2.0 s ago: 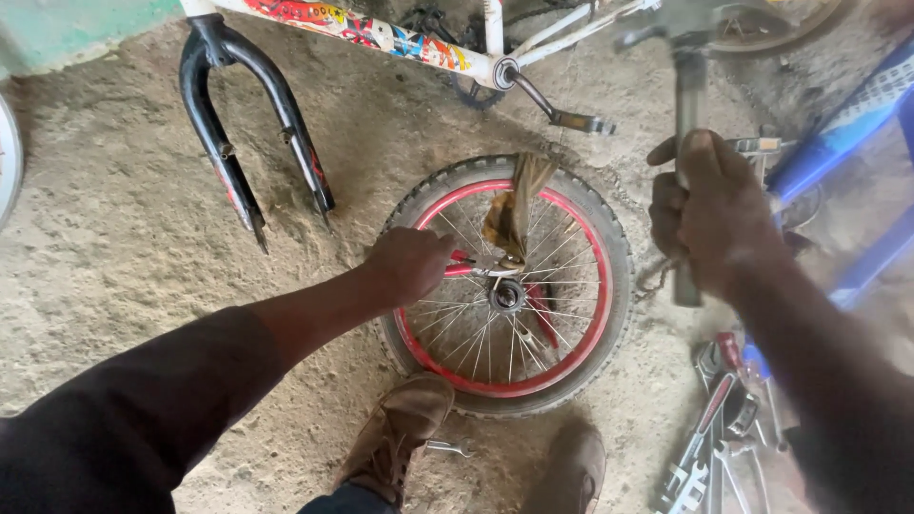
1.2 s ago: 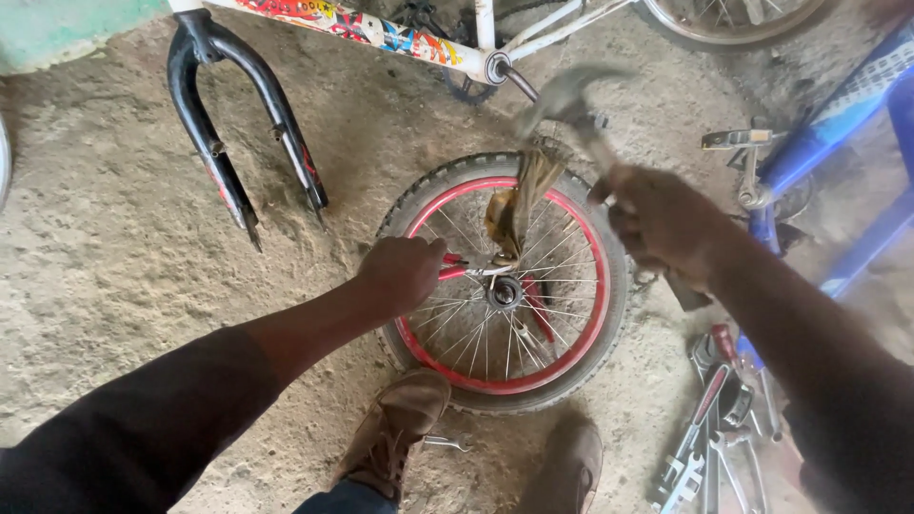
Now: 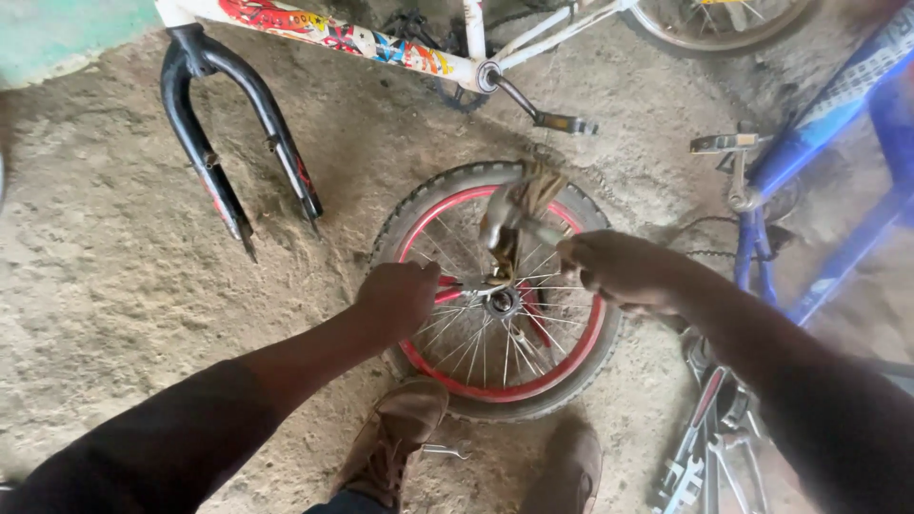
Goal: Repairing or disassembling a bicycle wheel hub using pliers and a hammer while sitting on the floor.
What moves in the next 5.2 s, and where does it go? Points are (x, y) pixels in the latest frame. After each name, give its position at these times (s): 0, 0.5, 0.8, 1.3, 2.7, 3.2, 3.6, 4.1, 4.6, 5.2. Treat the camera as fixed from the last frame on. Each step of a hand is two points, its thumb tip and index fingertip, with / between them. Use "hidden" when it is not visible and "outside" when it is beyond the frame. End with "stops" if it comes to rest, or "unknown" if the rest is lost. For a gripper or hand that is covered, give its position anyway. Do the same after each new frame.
claw hammer: (543, 233) (544, 243) (588, 143) (532, 227) (643, 217) (622, 322) (617, 378) (548, 355) (543, 355) (590, 351)
red-handled pliers: (453, 288) (455, 286) (455, 287) (456, 292) (433, 271) (410, 228) (445, 268) (462, 265) (463, 264) (422, 278)
brown rag: (531, 197) (541, 185) (519, 211) (527, 204) (530, 201) (507, 179) (562, 225) (551, 224) stops
left hand: (423, 281)/(422, 277) (423, 288)/(427, 273) (425, 289)/(424, 280) (430, 295)/(428, 289) (427, 298)/(422, 292) (417, 250)/(401, 234) (429, 281)/(432, 257) (465, 302)/(460, 294) (471, 303)/(467, 293) (400, 300)/(403, 276)
right hand: (569, 241)/(568, 270) (581, 253)/(574, 248) (589, 177)/(583, 148) (556, 218)/(544, 193) (623, 265)/(634, 272) (596, 338)/(604, 352) (598, 374)/(597, 396) (544, 380)/(531, 399) (538, 379)/(532, 392) (586, 366)/(570, 390)

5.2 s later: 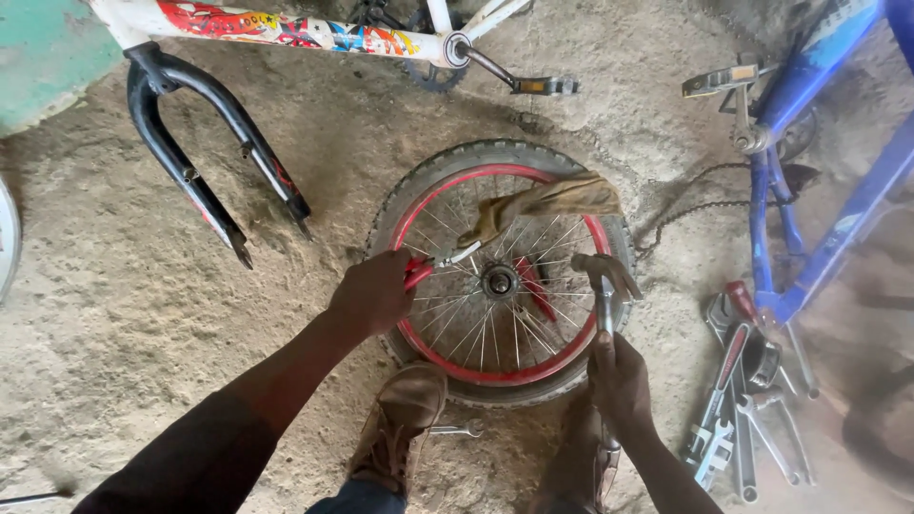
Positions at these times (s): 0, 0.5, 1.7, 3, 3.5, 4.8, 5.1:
claw hammer: (606, 321) (598, 315) (556, 197) (589, 251) (643, 312) (547, 212) (556, 160)
red-handled pliers: (427, 267) (443, 261) (459, 250) (458, 258) (463, 263) (458, 258) (458, 253)
brown rag: (550, 200) (553, 195) (575, 178) (525, 209) (560, 205) (571, 186) (533, 197)
left hand: (408, 291)/(408, 267) (421, 279)/(416, 260) (427, 258)/(428, 246) (428, 268)/(429, 257) (432, 271)/(431, 259) (427, 260)/(429, 252) (428, 261)/(430, 253)
right hand: (603, 337)/(590, 363) (600, 329)/(588, 359) (573, 204)/(565, 185) (590, 265)/(585, 245) (636, 350)/(621, 343) (565, 213)/(548, 181) (573, 180)/(563, 141)

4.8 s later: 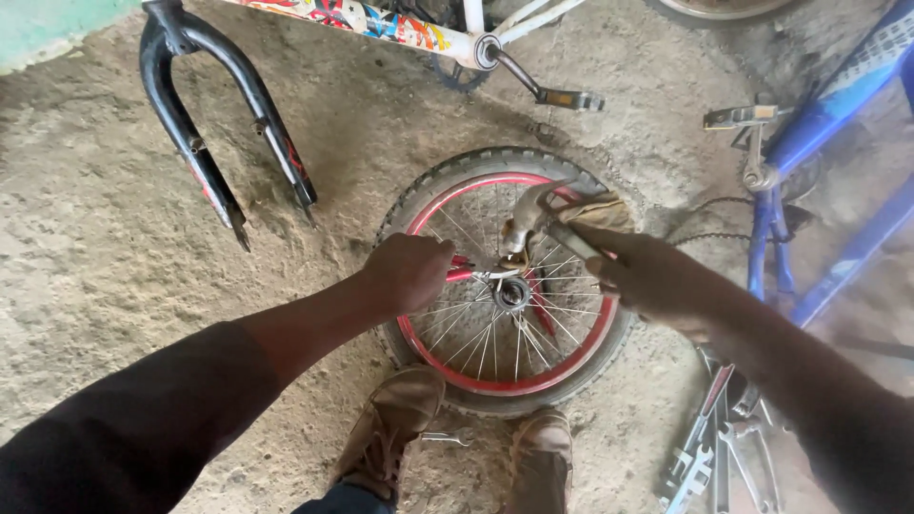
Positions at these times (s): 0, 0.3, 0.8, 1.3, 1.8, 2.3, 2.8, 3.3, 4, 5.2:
claw hammer: (574, 243) (594, 192) (576, 238) (580, 217) (595, 155) (576, 146) (535, 190) (545, 248) (624, 244) (687, 371)
red-handled pliers: (466, 270) (466, 265) (467, 271) (460, 285) (461, 284) (463, 306) (467, 308) (465, 305) (456, 322) (449, 289)
brown rag: (593, 214) (551, 219) (593, 209) (526, 242) (564, 224) (543, 240) (529, 245) (552, 227) (550, 252) (578, 277)
left hand: (434, 268)/(436, 259) (435, 269)/(437, 261) (431, 276)/(435, 263) (429, 287)/(429, 277) (444, 293)/(430, 284) (442, 319)/(436, 308) (442, 328)/(436, 315) (444, 337)/(435, 320) (439, 346)/(423, 329) (427, 310)/(423, 284)
right hand: (595, 248)/(579, 211) (611, 218)/(602, 173) (594, 243)/(571, 213) (602, 228)/(571, 189) (606, 189)/(571, 139) (580, 184)/(558, 132) (555, 222)/(520, 166) (554, 266)/(506, 236) (617, 282)/(626, 276) (668, 367)/(660, 380)

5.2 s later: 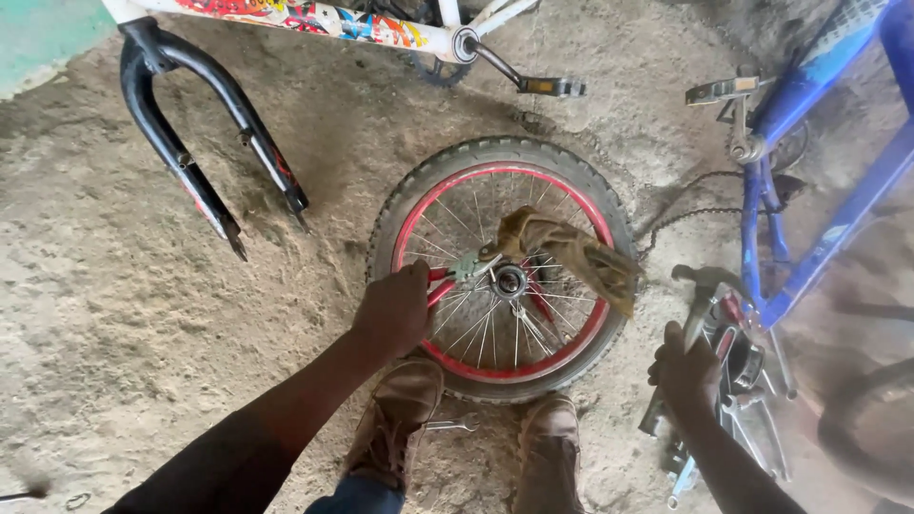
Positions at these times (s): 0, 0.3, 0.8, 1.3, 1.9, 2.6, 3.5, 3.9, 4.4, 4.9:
claw hammer: (691, 331) (670, 299) (665, 259) (659, 255) (553, 233) (577, 70) (545, 81) (552, 107) (629, 204) (661, 282)
red-handled pliers: (447, 278) (453, 281) (457, 281) (459, 278) (456, 264) (460, 266) (465, 289) (465, 288) (453, 292) (404, 271)
brown rag: (571, 251) (575, 250) (575, 252) (576, 248) (573, 245) (568, 240) (567, 246) (568, 248) (567, 244) (500, 243)
left hand: (428, 302)/(422, 276) (437, 303)/(425, 282) (439, 307)/(427, 282) (451, 303)/(428, 280) (437, 282)/(436, 255) (450, 268)/(438, 259) (447, 304)/(442, 286) (445, 311)/(440, 291) (446, 313)/(432, 300) (418, 280)/(396, 277)
right hand: (672, 330)/(666, 344) (652, 303)/(643, 332) (650, 270)/(637, 294) (642, 269)/(633, 297) (577, 254)/(566, 229) (589, 107)/(569, 84) (566, 121)/(551, 83) (574, 149)/(556, 109) (632, 243)/(648, 243) (634, 293)/(637, 312)

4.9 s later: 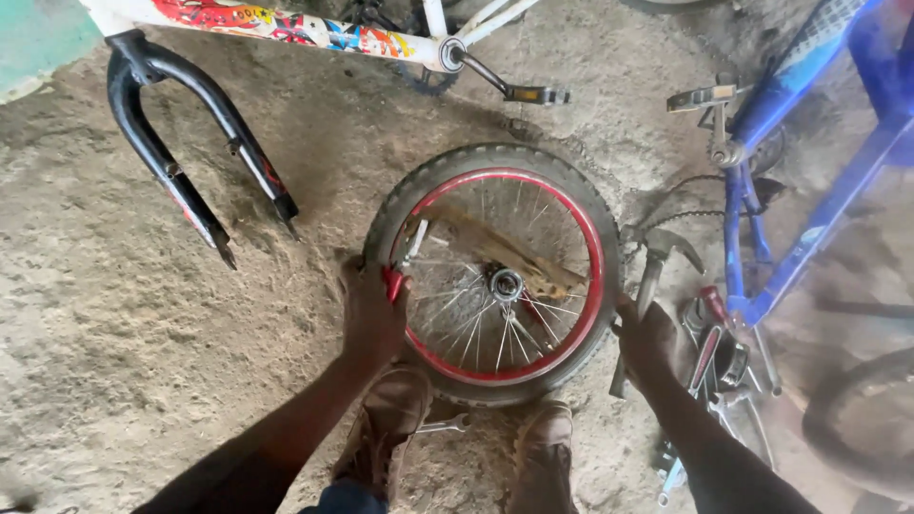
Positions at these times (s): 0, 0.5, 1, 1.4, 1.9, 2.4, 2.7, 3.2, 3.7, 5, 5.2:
claw hammer: (648, 288) (653, 382) (652, 349) (654, 347) (635, 289) (542, 235) (554, 199) (541, 223) (547, 193) (546, 317) (543, 316)
red-handled pliers: (398, 274) (432, 236) (443, 280) (443, 282) (449, 281) (446, 287) (451, 283) (451, 284) (450, 284) (475, 264) (473, 264)
brown rag: (493, 248) (521, 267) (522, 274) (522, 274) (523, 279) (515, 284) (517, 274) (521, 280) (517, 276) (515, 266) (515, 263)
left hand: (412, 284)/(390, 281) (422, 256)/(413, 235) (434, 295)/(420, 279) (436, 294)/(417, 279) (435, 291)/(423, 283) (426, 296)/(424, 287) (429, 297)/(425, 286) (427, 297)/(425, 287) (429, 298)/(426, 291) (476, 287)/(467, 288) (477, 287)/(465, 287)
right hand: (622, 299)/(625, 318) (639, 380)/(629, 383) (636, 355)/(615, 364) (641, 353)/(623, 363) (614, 306)/(604, 317) (571, 254)/(581, 257) (572, 215)/(591, 226) (571, 234)/(586, 239) (577, 205)/(596, 201) (541, 345)/(542, 349) (538, 344)/(539, 352)

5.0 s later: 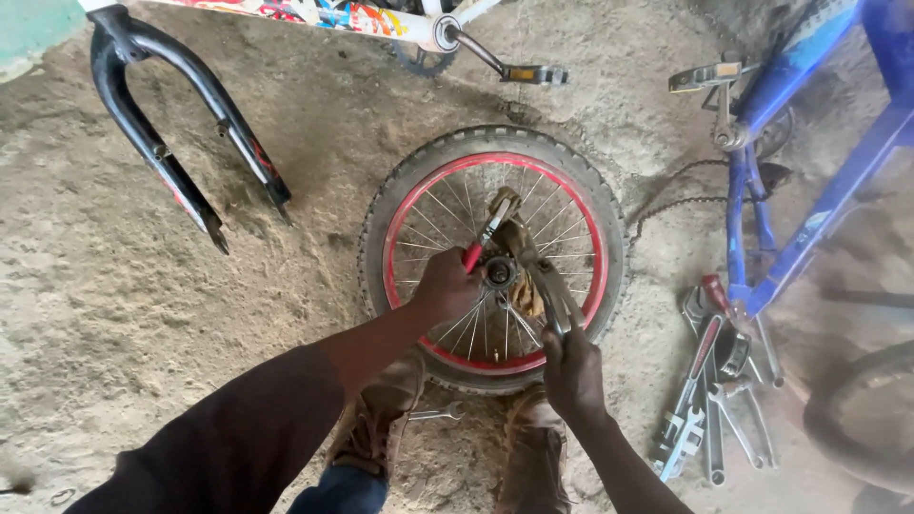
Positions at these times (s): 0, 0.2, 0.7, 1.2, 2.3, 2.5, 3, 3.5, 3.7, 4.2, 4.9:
claw hammer: (551, 303) (548, 301) (529, 340) (526, 371) (623, 381) (623, 381) (623, 381) (618, 393) (620, 391) (652, 393) (531, 234)
red-handled pliers: (477, 248) (475, 248) (468, 247) (457, 249) (480, 249) (478, 250) (477, 255) (432, 287) (430, 286) (438, 287) (444, 282)
left hand: (478, 272)/(470, 273) (479, 272)/(467, 272) (474, 270)/(466, 274) (462, 273)/(460, 276) (484, 274)/(470, 261) (484, 274)/(470, 261) (480, 277)/(466, 267) (420, 306)/(410, 290) (424, 305)/(410, 290) (424, 310)/(418, 283) (437, 298)/(428, 287)
right hand: (545, 331)/(546, 335) (543, 330)/(543, 337) (540, 368)/(545, 356) (537, 377)/(542, 371) (498, 295)/(498, 296) (493, 290)/(495, 291) (501, 298)/(505, 294) (609, 418)/(637, 416) (607, 416)/(628, 417) (641, 416)/(642, 425) (577, 267)/(569, 232)

